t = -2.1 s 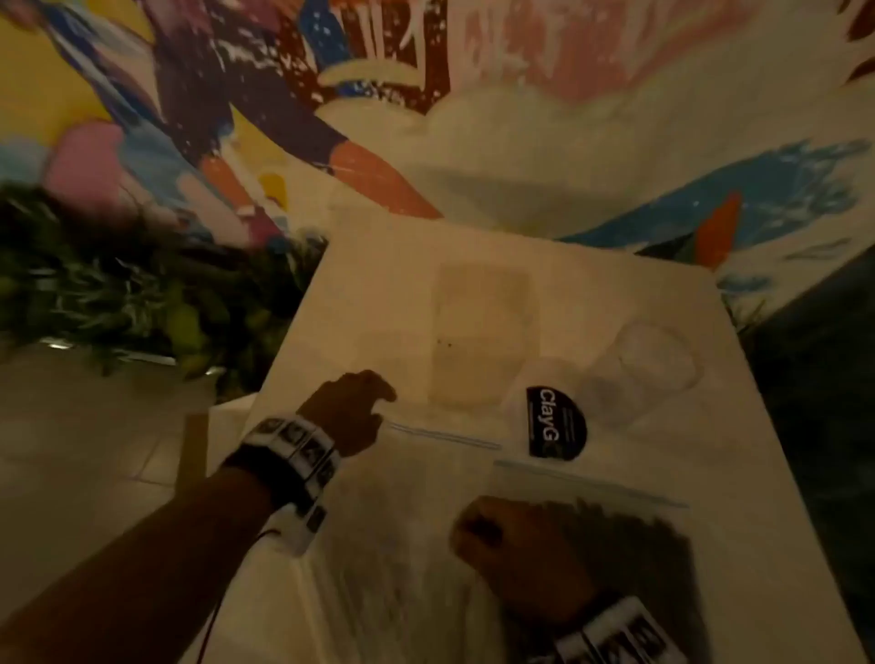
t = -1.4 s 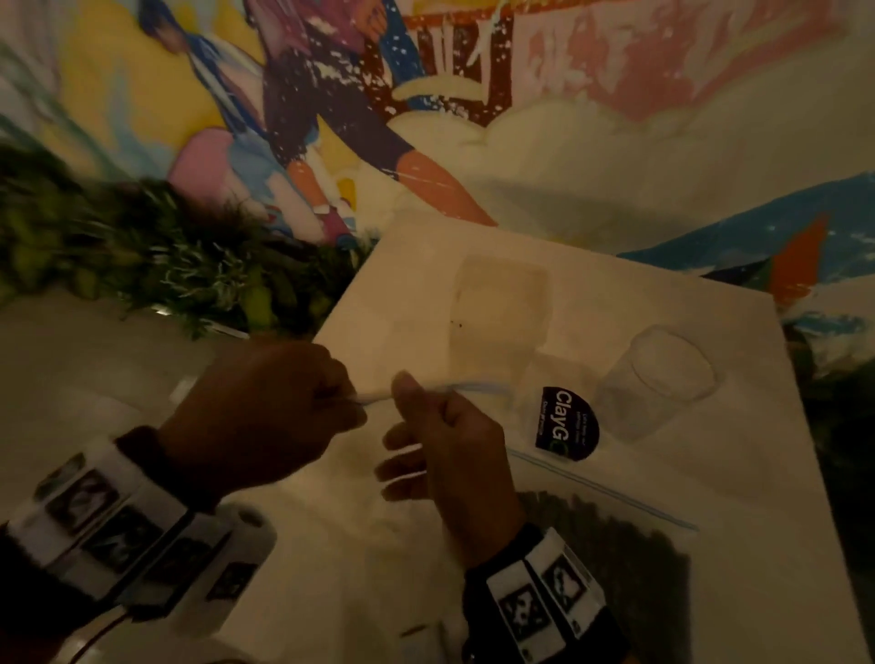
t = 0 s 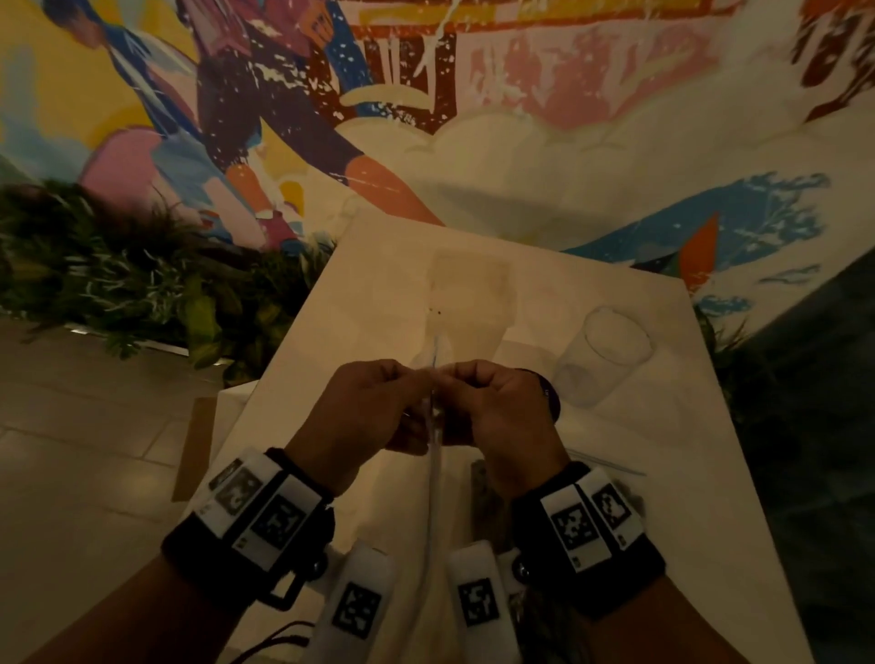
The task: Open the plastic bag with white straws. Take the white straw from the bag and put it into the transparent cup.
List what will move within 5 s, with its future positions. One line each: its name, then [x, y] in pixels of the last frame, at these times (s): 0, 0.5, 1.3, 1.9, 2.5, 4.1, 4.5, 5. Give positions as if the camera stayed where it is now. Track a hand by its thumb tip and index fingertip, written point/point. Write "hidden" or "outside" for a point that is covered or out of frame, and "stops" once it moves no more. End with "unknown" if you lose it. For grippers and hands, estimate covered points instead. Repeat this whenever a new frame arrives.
zip bag of white straws: [427, 486] [421, 474] [438, 464] [474, 462] [435, 449] [416, 464] [392, 450] [393, 438]
left hand: [432, 372]/[437, 395] [393, 362]/[425, 367] [403, 385]/[417, 381] [346, 459]/[364, 381] [426, 461]/[423, 439] [403, 425]/[399, 430] [366, 445]/[370, 437] [380, 524]/[349, 382]
right hand: [436, 378]/[428, 383] [458, 376]/[445, 371] [448, 402]/[449, 410] [546, 408]/[511, 403] [493, 527]/[484, 458] [443, 447]/[443, 423] [466, 472]/[454, 448] [414, 460]/[441, 385]

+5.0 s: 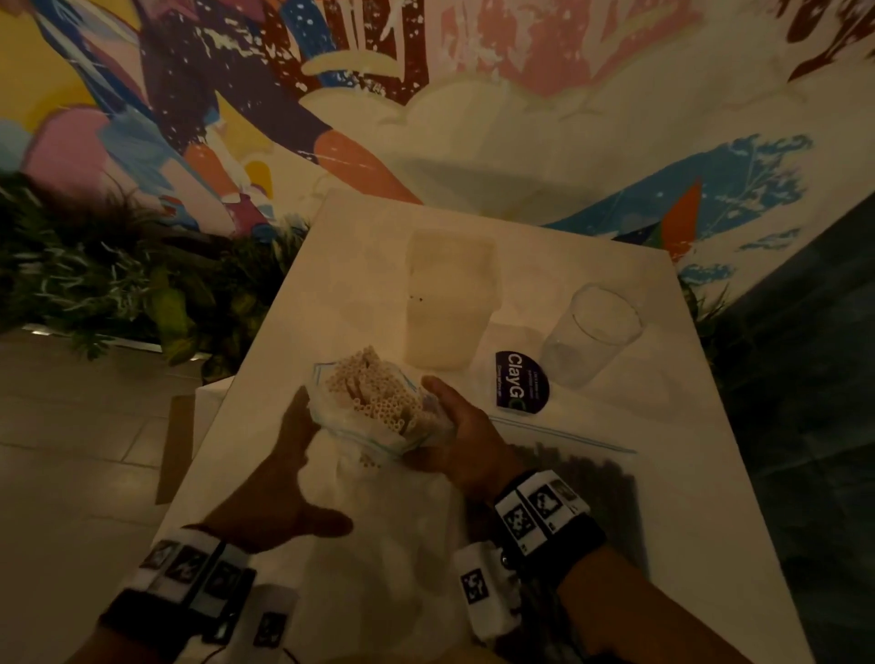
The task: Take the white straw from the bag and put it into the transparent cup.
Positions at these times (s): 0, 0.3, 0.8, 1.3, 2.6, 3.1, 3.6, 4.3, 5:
zip bag of white straws: [376, 438] [370, 433] [402, 467] [397, 464] [395, 472] [392, 475] [389, 477] [385, 479] [385, 483]
bunch of white straws: hidden hidden hidden [467, 427] [523, 406] [512, 409] [525, 415] [818, 252] [659, 305]
left hand: [366, 532]/[325, 382] [393, 486]/[356, 391] [399, 485]/[398, 431] [417, 451]/[405, 413] [397, 436]/[402, 457] unknown
right hand: [399, 460]/[425, 378] [418, 448]/[420, 385] [425, 474]/[430, 389] [440, 433]/[438, 418] [491, 422]/[515, 403] [487, 421]/[470, 400] [497, 401]/[524, 390] [825, 188]/[861, 211] [671, 239]/[651, 267]

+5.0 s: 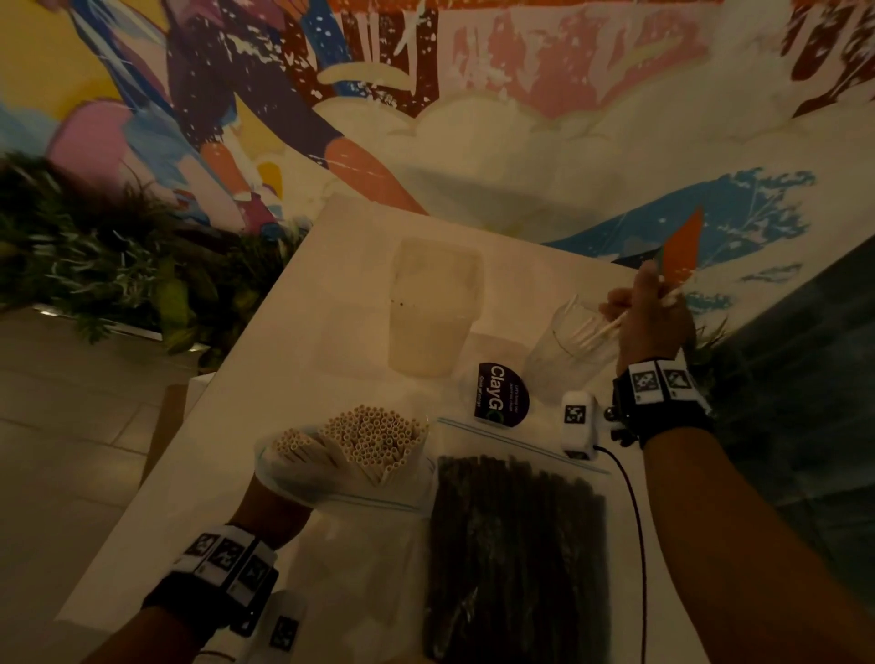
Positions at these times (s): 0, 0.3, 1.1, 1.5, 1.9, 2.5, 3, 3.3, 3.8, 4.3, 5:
bunch of white straws: [615, 323] [559, 344] [559, 344] [559, 344] [559, 344] [559, 344] [559, 344] [559, 344] hidden hidden hidden
bunch of white straws: hidden hidden hidden [409, 448] [425, 452] [451, 438] [491, 406] [670, 295] [624, 323] hidden hidden
left hand: [300, 434]/[332, 447] [337, 464]/[333, 445] [311, 455]/[338, 444] [347, 509]/[359, 445] [358, 501]/[338, 473] [337, 459]/[347, 444] [344, 453]/[350, 440] [315, 463]/[338, 458] [316, 459]/[334, 451] [328, 460]/[342, 453] [360, 451]/[344, 455]
right hand: [648, 261]/[627, 288] [628, 276]/[628, 289] [471, 414]/[479, 345] [381, 456]/[380, 426] [380, 463]/[389, 450] [418, 435]/[425, 449] [469, 396]/[501, 392] [662, 258]/[691, 260] [652, 265]/[644, 272] [572, 305]/[594, 288] [381, 465]/[406, 382]

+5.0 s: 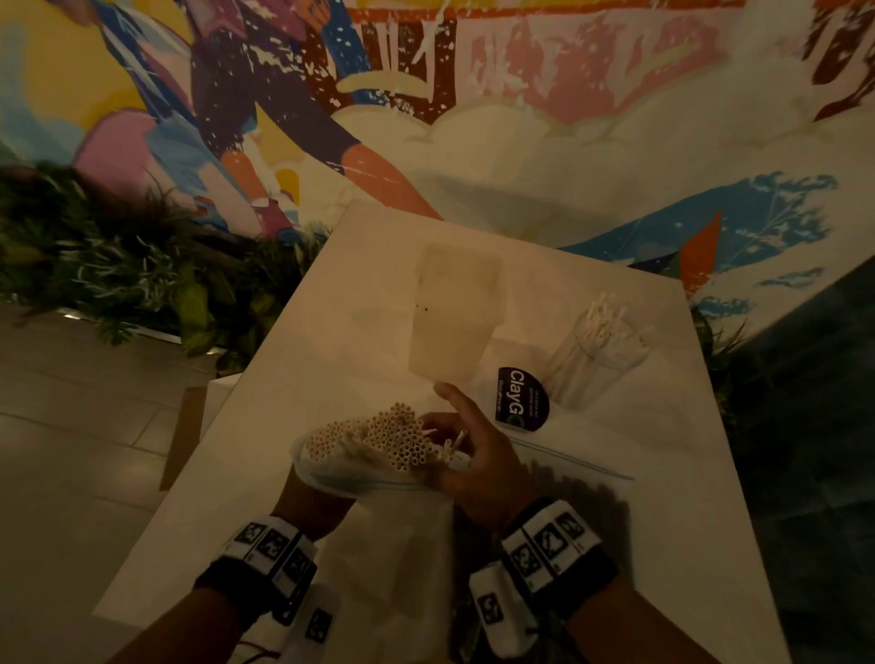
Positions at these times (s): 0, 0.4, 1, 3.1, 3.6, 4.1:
bunch of white straws: hidden [449, 439] [471, 431] [648, 316] hidden hidden
right hand: [410, 468]/[434, 386] [420, 430]/[414, 421] [444, 437]/[442, 435] [632, 295]/[658, 289] unknown

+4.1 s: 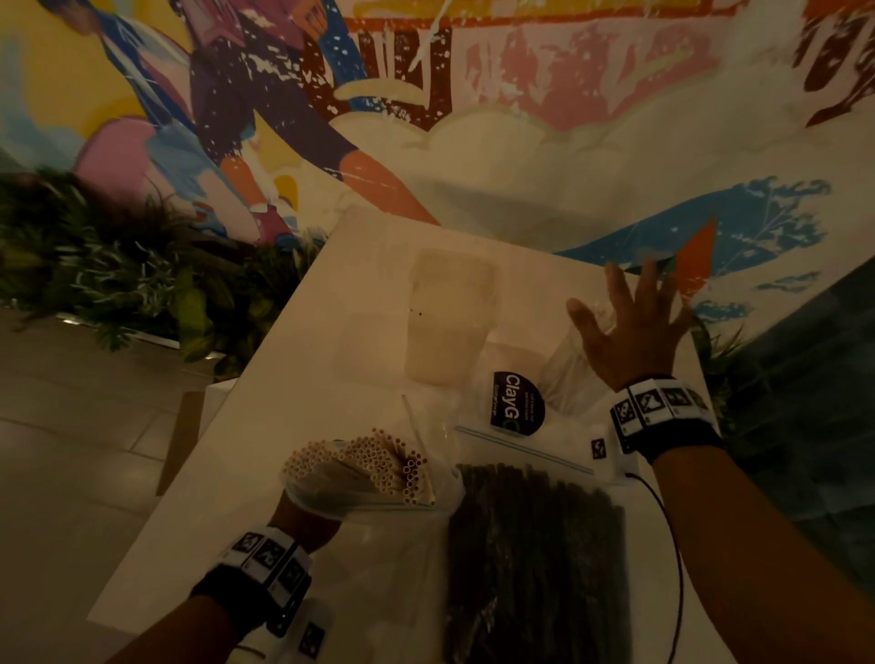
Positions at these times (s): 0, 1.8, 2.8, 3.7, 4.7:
bunch of white straws: hidden [464, 429] [581, 375] [676, 305] hidden
left hand: [363, 492]/[365, 498] [352, 475]/[354, 465] [374, 468]/[370, 457] [368, 476]/[355, 460] [360, 461]/[379, 468]
right hand: [573, 306]/[608, 273] [440, 435]/[441, 437] [641, 291]/[610, 341] [737, 249]/[697, 278] [606, 304]/[620, 300]

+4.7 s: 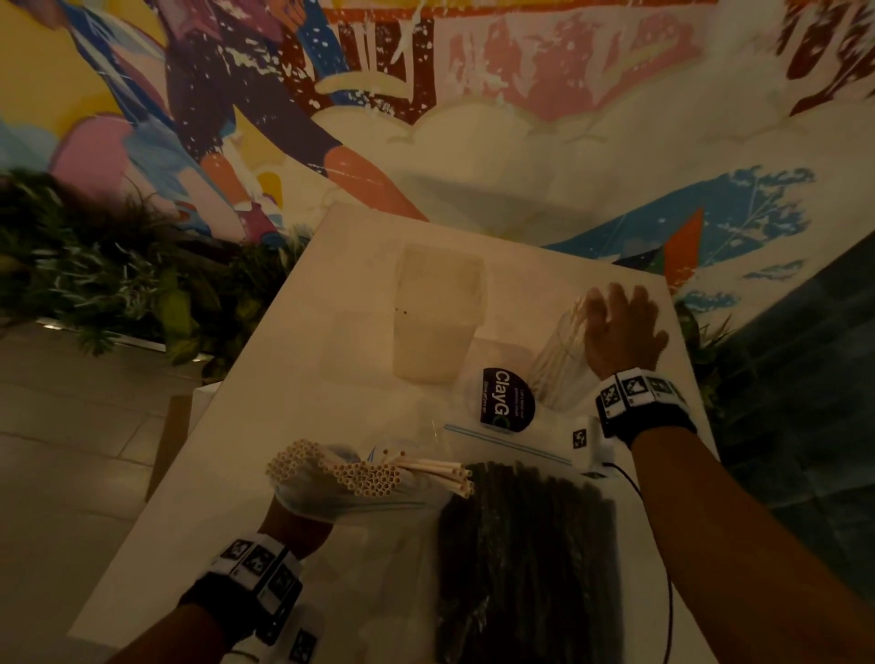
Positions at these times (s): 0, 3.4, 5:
left hand: [347, 463]/[365, 472] [363, 481]/[346, 468] unknown
right hand: [594, 298]/[607, 294] [424, 430]/[443, 458] unknown

